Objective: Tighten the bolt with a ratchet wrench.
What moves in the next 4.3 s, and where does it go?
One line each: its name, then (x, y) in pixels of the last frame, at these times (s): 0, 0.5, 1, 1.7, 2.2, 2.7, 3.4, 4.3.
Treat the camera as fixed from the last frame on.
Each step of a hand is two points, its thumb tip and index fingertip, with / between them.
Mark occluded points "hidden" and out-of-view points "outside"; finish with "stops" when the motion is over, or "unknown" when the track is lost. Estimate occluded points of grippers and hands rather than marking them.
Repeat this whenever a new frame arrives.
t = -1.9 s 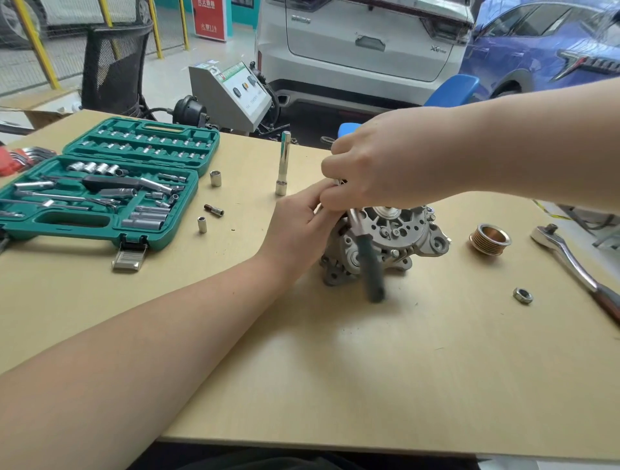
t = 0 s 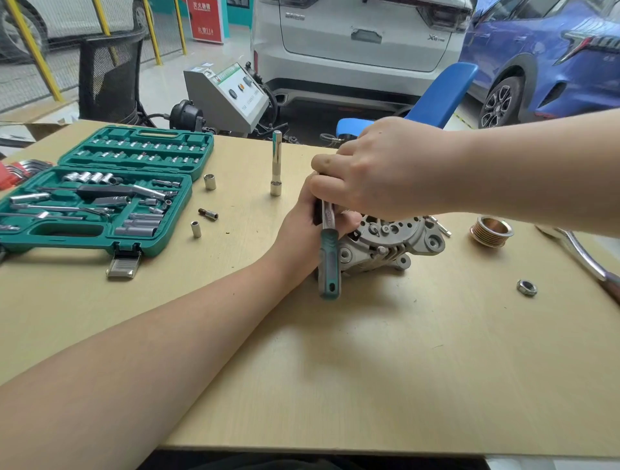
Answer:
small ratchet wrench with green handle: (328, 233) (326, 231) (300, 222) (273, 200) (437, 107) (447, 233) (395, 253) (409, 243)
silver alternator: (380, 228) (378, 228) (376, 228) (375, 227) (360, 219) stops
right hand: (342, 181)/(330, 181) (337, 167)/(338, 178) (330, 172)/(325, 178) (308, 177)/(308, 174) (394, 148)/(384, 144) (398, 196)/(400, 163) (419, 198)/(385, 178) (344, 227)/(357, 230)

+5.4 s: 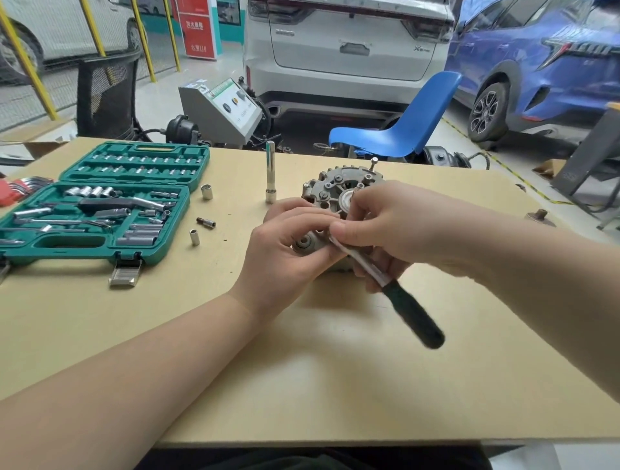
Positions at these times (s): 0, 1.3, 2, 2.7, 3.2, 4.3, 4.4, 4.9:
small ratchet wrench with green handle: (386, 282) (401, 245) (373, 244) (377, 283) (381, 279) (364, 217) (362, 193) (392, 239)
left hand: (340, 243)/(336, 228) (340, 240)/(341, 233) (339, 239)/(336, 234) (339, 242)/(333, 234) (338, 243)/(331, 235) (343, 241)/(343, 241) (343, 242)/(343, 241) (337, 242)/(331, 234)
right hand: (326, 226)/(350, 238) (336, 215)/(374, 254) (338, 230)/(344, 227) (319, 244)/(355, 227) (317, 245)/(352, 228) (343, 231)/(333, 234) (339, 235)/(320, 231) (333, 244)/(345, 224)

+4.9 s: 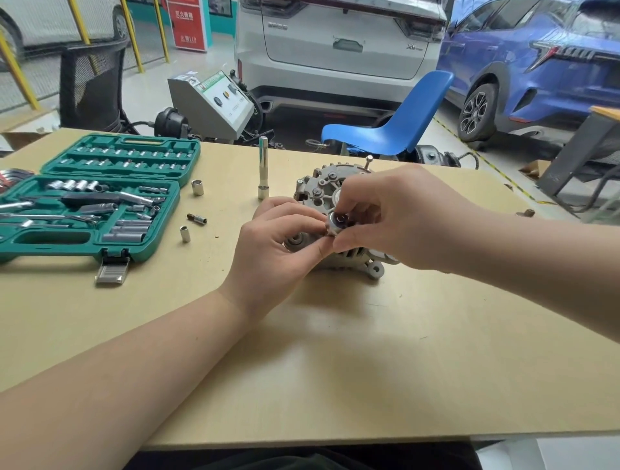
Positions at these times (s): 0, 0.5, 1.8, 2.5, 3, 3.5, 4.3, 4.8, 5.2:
small ratchet wrench with green handle: (387, 237) (392, 257) (358, 211) (354, 224) (361, 222) (359, 218) (384, 270) (362, 219) (385, 269)
right hand: (329, 242)/(341, 222) (313, 238)/(343, 223) (323, 227)/(342, 220) (319, 248)/(329, 230) (323, 242)/(342, 229) (325, 238)/(339, 229) (311, 246)/(349, 228) (321, 241)/(343, 225) (314, 240)/(345, 226)

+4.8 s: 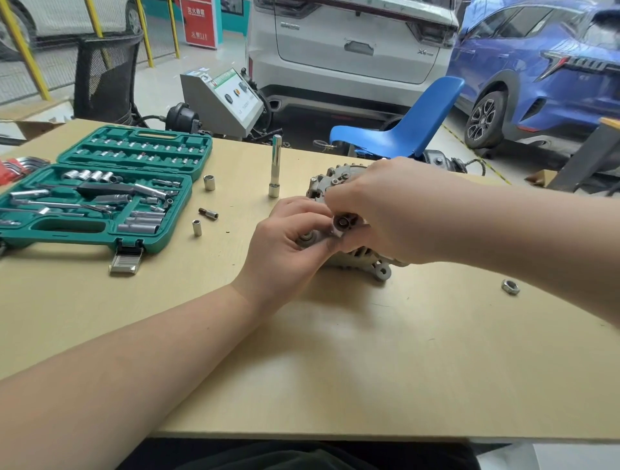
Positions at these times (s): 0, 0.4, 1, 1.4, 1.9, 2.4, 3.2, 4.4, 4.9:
small ratchet wrench with green handle: (376, 219) (397, 269) (366, 205) (374, 240) (368, 282) (392, 262) (391, 260) (384, 262) (375, 273)
left hand: (342, 239)/(337, 233) (344, 236)/(342, 232) (337, 237)/(338, 236) (341, 232)/(332, 227) (326, 236)/(332, 231) (338, 233)/(331, 224) (337, 238)/(332, 228) (331, 232)/(328, 224) (333, 235)/(330, 225)
right hand: (334, 239)/(357, 224) (327, 238)/(359, 225) (336, 235)/(347, 223) (319, 240)/(344, 225) (333, 230)/(346, 237) (333, 228)/(344, 242) (325, 227)/(342, 254) (317, 222)/(350, 259) (320, 222)/(347, 267)

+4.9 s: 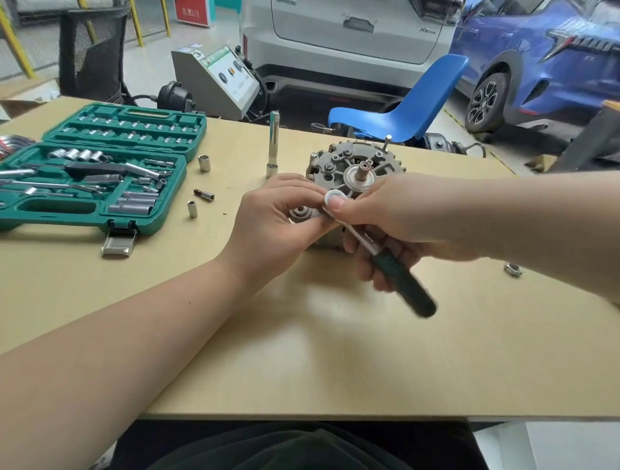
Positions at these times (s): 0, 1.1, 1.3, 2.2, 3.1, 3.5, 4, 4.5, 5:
small ratchet wrench with green handle: (378, 253) (387, 237) (376, 184) (372, 201) (382, 239) (353, 176) (361, 251) (347, 155) (340, 168)
left hand: (334, 214)/(331, 204) (326, 208)/(320, 206) (333, 211)/(331, 207) (323, 208)/(317, 214) (325, 210)/(320, 210) (327, 213)/(326, 204) (320, 211)/(316, 214) (319, 211)/(320, 201) (319, 209)/(319, 208)
right hand: (322, 200)/(349, 248) (317, 192)/(351, 239) (323, 191)/(373, 215) (317, 190)/(357, 220) (311, 201)/(339, 222) (322, 193)/(331, 181) (310, 201)/(327, 190) (331, 193)/(335, 187) (327, 198)/(332, 187)

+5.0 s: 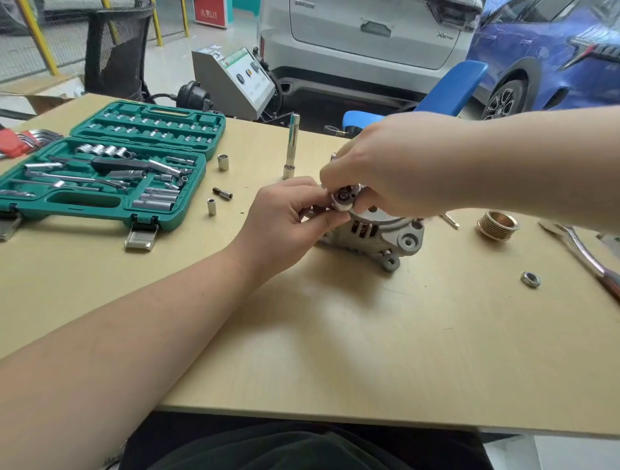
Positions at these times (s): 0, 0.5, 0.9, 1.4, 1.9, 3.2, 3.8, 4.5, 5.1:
small ratchet wrench with green handle: (363, 172) (365, 172) (366, 171) (363, 158) (363, 167) (385, 246) (366, 190) (368, 179) (364, 178)
right hand: (348, 202)/(355, 190) (349, 195)/(355, 187) (348, 196)/(360, 187) (344, 194)/(351, 188) (344, 201)/(355, 188) (331, 211)/(367, 200) (344, 201)/(361, 195) (338, 202)/(350, 186) (325, 201)/(356, 186)

